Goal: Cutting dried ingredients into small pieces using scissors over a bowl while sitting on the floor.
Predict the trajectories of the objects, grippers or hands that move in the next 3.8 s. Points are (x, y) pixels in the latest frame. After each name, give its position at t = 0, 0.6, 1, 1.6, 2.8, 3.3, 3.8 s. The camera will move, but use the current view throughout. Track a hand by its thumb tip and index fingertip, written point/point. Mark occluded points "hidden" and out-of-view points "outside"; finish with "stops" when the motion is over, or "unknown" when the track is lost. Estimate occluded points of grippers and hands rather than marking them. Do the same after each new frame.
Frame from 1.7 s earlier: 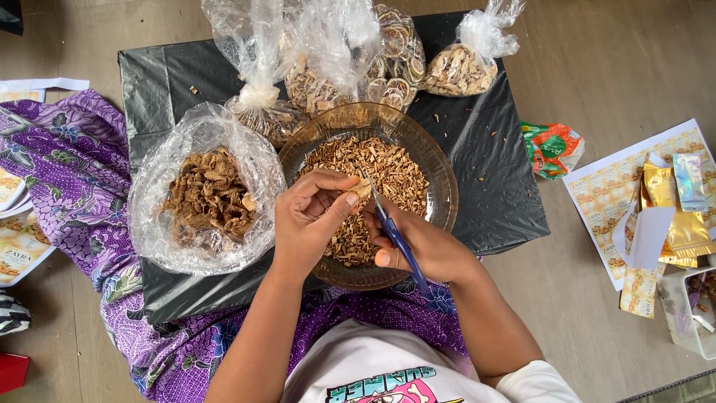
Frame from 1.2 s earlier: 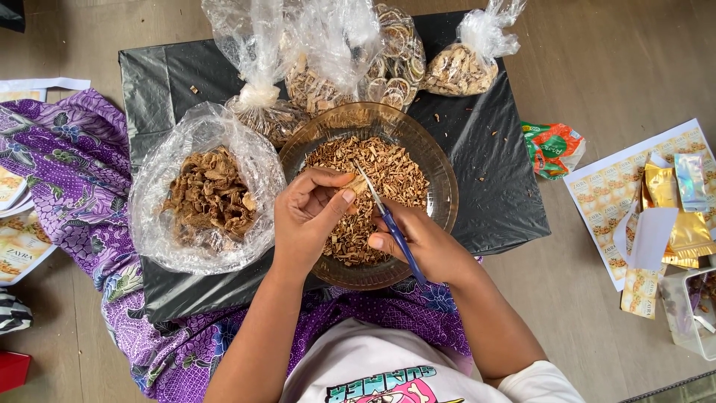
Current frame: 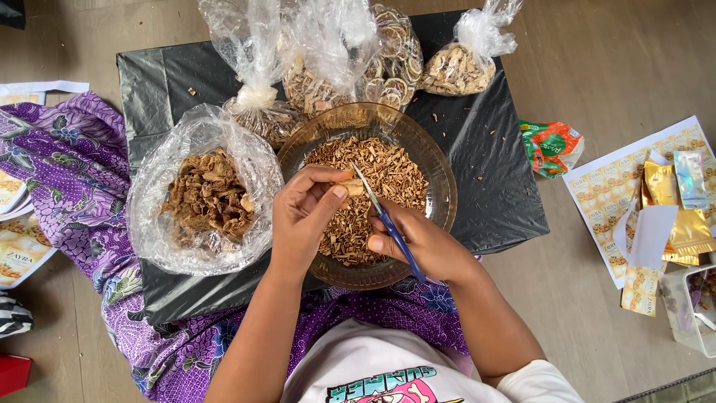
right hand: (370, 239)/(373, 232) (373, 259)/(361, 221) (369, 240)/(368, 234) (369, 249)/(366, 235) (368, 252)/(363, 227) (367, 265)/(362, 207) (369, 264)/(364, 202)

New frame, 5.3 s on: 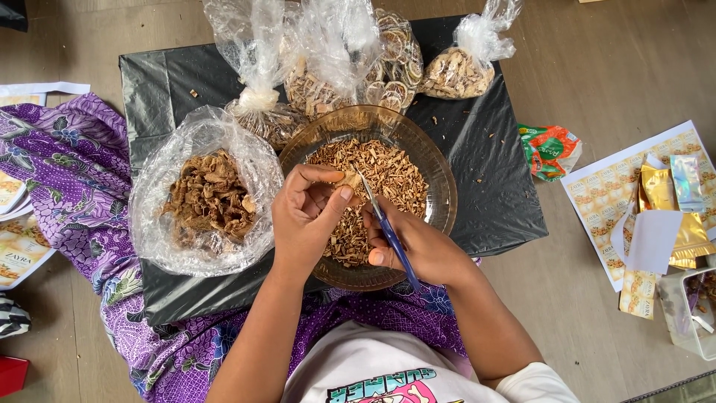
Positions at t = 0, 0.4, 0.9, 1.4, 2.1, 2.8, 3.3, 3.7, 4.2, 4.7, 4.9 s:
small tan dried slice: (350, 181) (356, 186) (355, 187) (362, 196) (352, 183) (358, 187) (356, 184) (352, 182) (361, 194) (360, 190) (356, 188)
left hand: (347, 189)/(338, 179) (356, 195)/(347, 185) (355, 196)/(346, 185) (361, 204)/(354, 193) (352, 190)/(346, 180) (349, 193)/(346, 185) (349, 190)/(347, 181) (349, 188)/(345, 175) (354, 195)/(351, 187) stops
right hand: (367, 256)/(369, 211) (367, 255)/(369, 209) (378, 238)/(370, 225) (367, 258)/(366, 225) (361, 245)/(374, 205) (367, 253)/(363, 218) (368, 243)/(373, 211) (373, 234)/(369, 220) (371, 259)/(357, 219) (379, 237)/(371, 225) (377, 235)/(369, 226)

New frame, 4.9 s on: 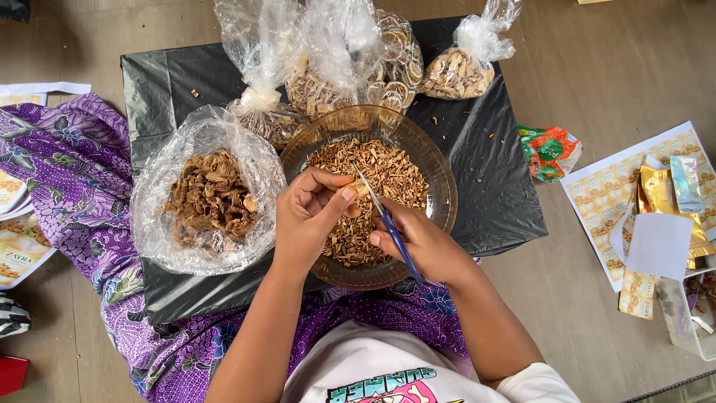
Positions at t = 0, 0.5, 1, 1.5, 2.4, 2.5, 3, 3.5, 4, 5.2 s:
right hand: (378, 235)/(370, 226) (371, 256)/(365, 228) (373, 239)/(373, 232) (368, 257)/(367, 235) (372, 265)/(361, 223) (375, 264)/(363, 222) (374, 237)/(373, 237) (372, 253)/(364, 225) (372, 236)/(366, 227) (370, 236)/(367, 230)

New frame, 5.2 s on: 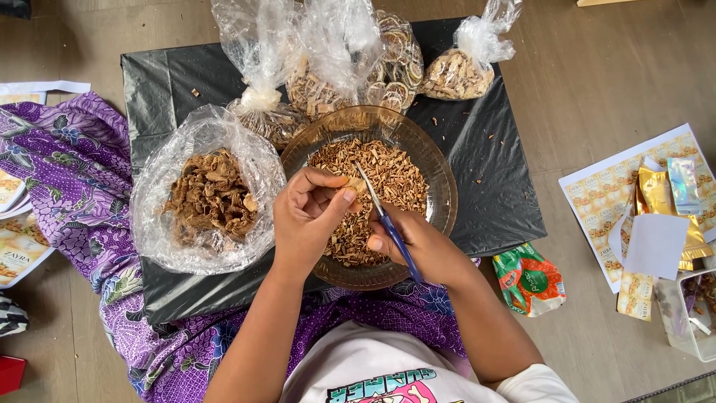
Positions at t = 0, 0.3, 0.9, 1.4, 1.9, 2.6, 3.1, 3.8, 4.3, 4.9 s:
broad tan dried slice: hidden hidden hidden hidden hidden (211, 178) (206, 187) (371, 184) (358, 189) (358, 187)
left hand: (351, 192)/(344, 185) (345, 185)/(336, 169) (354, 189)/(345, 179) (352, 185)/(343, 171) (355, 187)/(353, 168) (181, 197)/(190, 183) (188, 221)/(186, 209) (360, 194)/(361, 188) (354, 201)/(350, 194) (351, 199)/(351, 192)
right hand: (370, 235)/(367, 229) (357, 250)/(368, 207) (358, 258)/(369, 207) (362, 251)/(367, 216) (369, 242)/(371, 219) (366, 234)/(367, 214) (365, 234)/(366, 217) (376, 247)/(371, 225) (373, 242)/(373, 224) (375, 240)/(374, 223)

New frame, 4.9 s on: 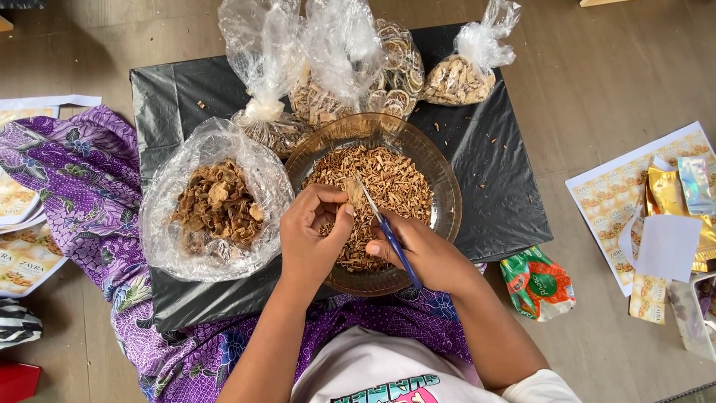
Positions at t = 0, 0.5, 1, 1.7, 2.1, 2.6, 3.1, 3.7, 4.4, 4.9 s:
broad tan dried slice: (355, 194) (355, 194) (354, 193) (358, 198) (358, 199) (363, 206) (358, 202) (356, 201) (356, 203) (360, 209)
right hand: (373, 246)/(372, 229) (367, 247)/(374, 217) (368, 247)/(374, 220) (369, 249)/(376, 214) (368, 249)/(377, 213) (369, 251)/(368, 226) (365, 257)/(373, 217) (371, 242)/(369, 234) (370, 258)/(365, 232) (370, 268)/(363, 226)

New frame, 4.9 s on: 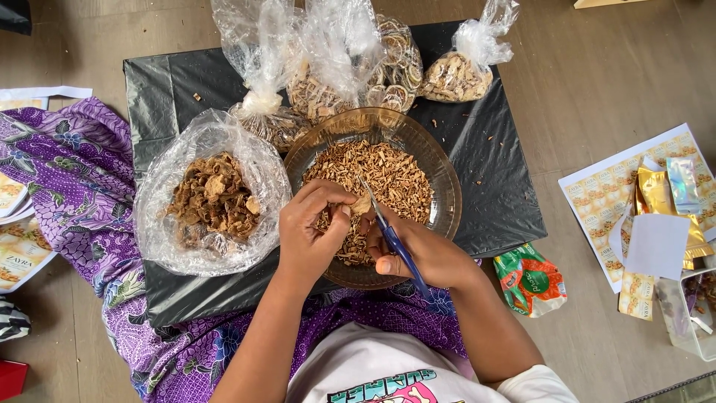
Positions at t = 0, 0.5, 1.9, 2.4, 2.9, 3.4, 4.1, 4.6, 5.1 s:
broad tan dried slice: (360, 205) (355, 200) (350, 189) stops
left hand: (341, 209)/(355, 206) (334, 205)/(349, 195) (345, 193)/(341, 161) (341, 191)/(335, 165) (347, 196)/(341, 169) (342, 192)/(337, 168) (347, 197)/(349, 166) (348, 195)/(348, 166) (341, 193)/(340, 165)
right hand: (371, 264)/(363, 222) (375, 242)/(369, 231) (372, 246)/(375, 243) (364, 258)/(368, 229) (367, 267)/(368, 237) (378, 243)/(374, 236) (369, 265)/(368, 236) (374, 245)/(373, 234) (365, 254)/(368, 231)

